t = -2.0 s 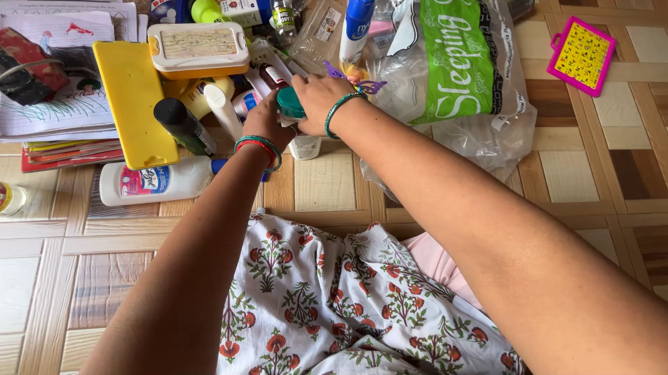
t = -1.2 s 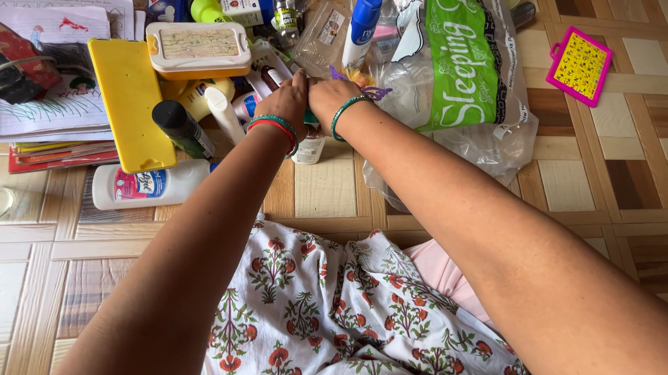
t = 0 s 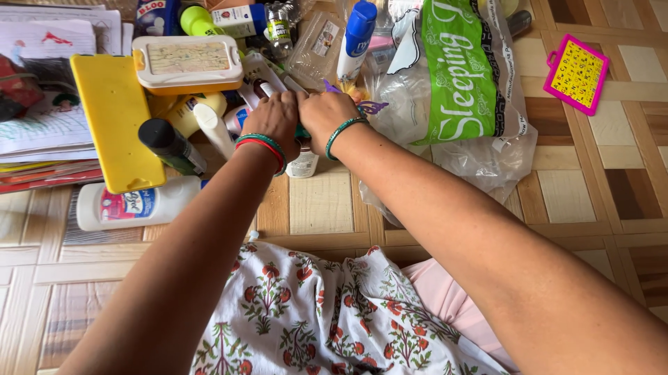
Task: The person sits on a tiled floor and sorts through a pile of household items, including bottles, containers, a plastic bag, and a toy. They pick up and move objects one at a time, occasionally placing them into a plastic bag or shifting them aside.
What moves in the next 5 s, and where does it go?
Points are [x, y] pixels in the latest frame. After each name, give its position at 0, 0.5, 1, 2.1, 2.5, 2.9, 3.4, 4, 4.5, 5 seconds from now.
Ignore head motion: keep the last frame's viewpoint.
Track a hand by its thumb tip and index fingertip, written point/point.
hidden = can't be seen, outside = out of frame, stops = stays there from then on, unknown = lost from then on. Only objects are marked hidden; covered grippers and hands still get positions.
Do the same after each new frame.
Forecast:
white shampoo bottle with teal cap: [302, 152] [300, 153] [303, 152] [305, 154] [301, 153] [317, 141] [296, 162] [282, 159] [282, 150] [300, 147]
left hand: [296, 147]/[284, 101] [298, 156]/[284, 106] [305, 155]/[292, 106] [300, 150]/[291, 115] [297, 152]/[288, 116] [334, 171]/[304, 110] [324, 177]/[308, 125] [329, 164]/[314, 115] [325, 163]/[316, 82] [336, 171]/[315, 86]
right hand: [320, 139]/[313, 104] [313, 150]/[310, 108] [320, 150]/[309, 110] [321, 135]/[313, 111] [311, 153]/[312, 119] [314, 128]/[334, 111] [318, 130]/[348, 118] [323, 113]/[346, 133] [324, 158]/[335, 147] [321, 161]/[338, 109]

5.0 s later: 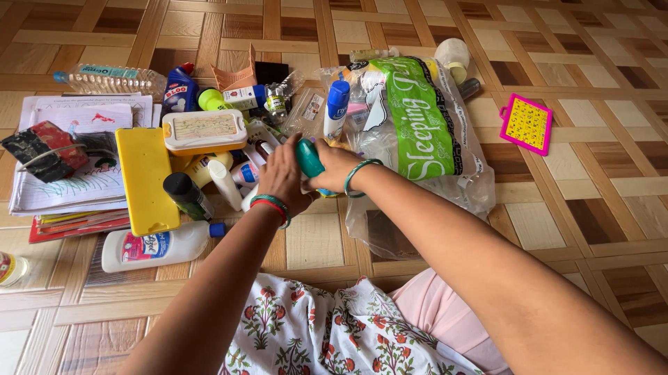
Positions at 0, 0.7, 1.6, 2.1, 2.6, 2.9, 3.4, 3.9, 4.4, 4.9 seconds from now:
white shampoo bottle with teal cap: [287, 179] [301, 199] [301, 195] [301, 194] [300, 196] [302, 193] [301, 190] [301, 193] [300, 197] [299, 200]
left hand: [318, 197]/[296, 132] [302, 200]/[280, 137] [303, 191]/[284, 155] [300, 194]/[288, 155] [299, 191]/[286, 151] [297, 186]/[286, 147] [300, 182]/[288, 144] [300, 184]/[287, 146] [301, 197]/[294, 160] [291, 200]/[286, 159]
right hand: [304, 190]/[317, 149] [316, 186]/[307, 166] [311, 174]/[302, 152] [313, 183]/[303, 153] [310, 183]/[302, 152] [311, 180]/[302, 150] [308, 177]/[301, 144] [313, 181]/[304, 148] [307, 193]/[306, 160] [310, 195]/[307, 164]

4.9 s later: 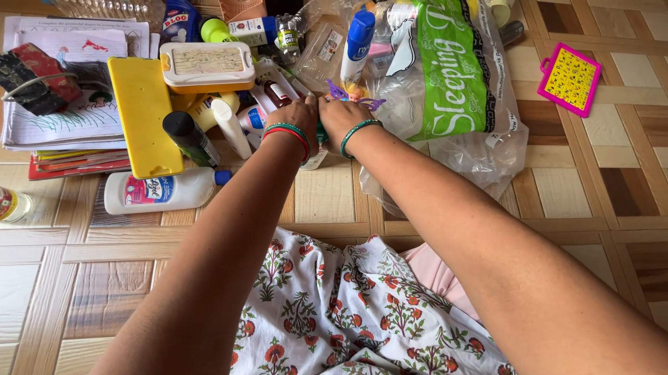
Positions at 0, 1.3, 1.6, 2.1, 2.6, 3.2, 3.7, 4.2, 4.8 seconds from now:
white shampoo bottle with teal cap: [317, 150] [317, 144] [313, 147] [297, 129] [292, 115] [286, 91] [264, 73] [245, 62] [231, 23]
left hand: [308, 150]/[305, 105] [312, 137]/[308, 100] [305, 149]/[307, 92] [299, 143]/[293, 107] [302, 136]/[261, 88] [274, 142]/[239, 88] [283, 125]/[235, 106] [266, 113]/[220, 84] [244, 74]/[209, 30]
right hand: [329, 146]/[328, 111] [326, 133]/[326, 99] [324, 150]/[322, 117] [312, 141]/[312, 109] [309, 120]/[323, 91] [306, 74]/[322, 73] [273, 97]/[304, 69] [262, 98]/[279, 68] [237, 54]/[247, 26]

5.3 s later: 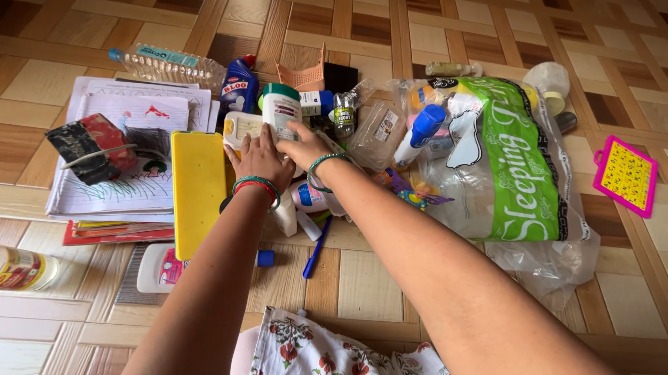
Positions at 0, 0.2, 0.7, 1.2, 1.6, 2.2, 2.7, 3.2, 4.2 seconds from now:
white shampoo bottle with teal cap: [282, 117] [284, 118] [289, 117] [306, 126] [307, 132] stops
left hand: [290, 160]/[262, 124] [286, 158]/[260, 119] [292, 170]/[281, 123] [309, 181]/[304, 134] [350, 195]/[350, 153] [425, 228]/[422, 185] [488, 282]/[494, 249] [470, 279]/[476, 235] [490, 245]/[495, 217]
right hand: [280, 146]/[290, 124] [278, 145]/[288, 127] [283, 153]/[291, 129] [305, 164]/[312, 146] [346, 181]/[341, 181] [421, 214]/[412, 210] [479, 255]/[480, 249] [466, 253]/[483, 231] [471, 240]/[478, 223]

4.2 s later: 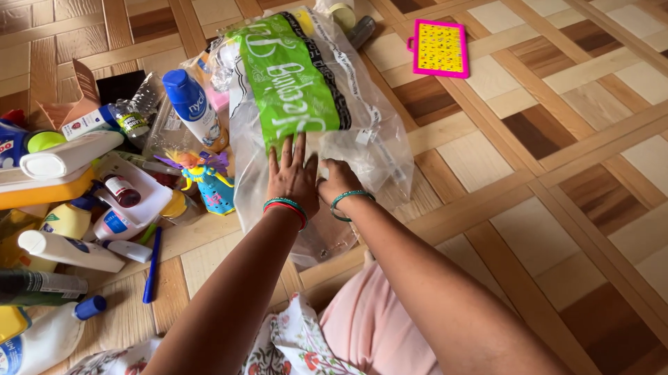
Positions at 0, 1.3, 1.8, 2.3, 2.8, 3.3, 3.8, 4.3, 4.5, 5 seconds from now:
clear plastic bag with green label: [303, 104] [297, 97] [300, 107] [299, 110] [305, 106] [311, 111] [318, 107] stops
small white bottle cap: [324, 172] [324, 172] hidden hidden hidden [295, 197] [229, 213] [224, 221] [227, 235] [230, 230]
left hand: [320, 179]/[314, 150] [306, 169]/[291, 123] [301, 203]/[291, 166] [301, 213]/[297, 196] [308, 216]/[308, 191] [299, 206]/[301, 179] [221, 205]/[232, 199] [220, 229]/[224, 211] [229, 242]/[229, 230] [199, 235]/[177, 213]
right hand: [319, 180]/[324, 160] [311, 170]/[311, 156] [310, 209]/[318, 183] [325, 215]/[325, 196] [339, 217]/[340, 206] [303, 186]/[301, 187] [239, 213]/[238, 201] [228, 223]/[236, 203] [229, 230]/[238, 210] [230, 226]/[227, 211]

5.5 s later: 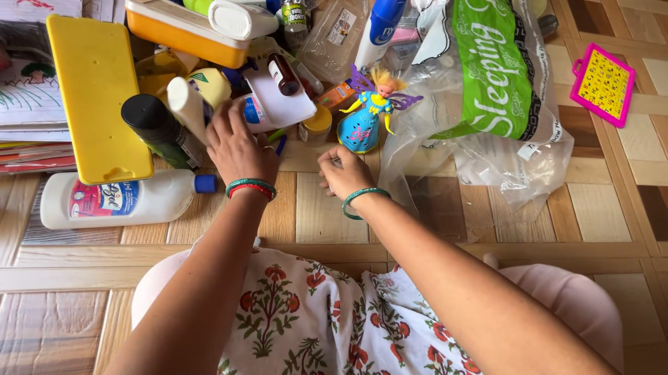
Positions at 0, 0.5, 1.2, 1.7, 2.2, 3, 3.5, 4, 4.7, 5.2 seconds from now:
pink baby lotion bottle: [257, 110] [257, 110] [262, 122] [270, 128] [272, 130] [267, 155] [340, 172] [367, 177] [391, 129] [407, 137]
small white bottle cap: [336, 161] [297, 143] [298, 149] [302, 152] [305, 151] [331, 127] [366, 83] [383, 76] outside [434, 10]
left hand: [259, 142]/[240, 104] [260, 147]/[228, 111] [271, 140]/[239, 117] [280, 150]/[250, 123] [279, 150]/[256, 133] [254, 175]/[258, 159] [314, 197]/[315, 157] [338, 206]/[338, 161] [346, 98]/[341, 102] [373, 130]/[354, 113]
right hand: [323, 162]/[322, 162] [284, 143]/[284, 140] [284, 151]/[285, 144] [285, 157]/[286, 152] [291, 156]/[292, 151] [324, 102]/[324, 108] [358, 85]/[363, 72] [378, 102]/[363, 58] [358, 70]/outside [366, 102]/outside

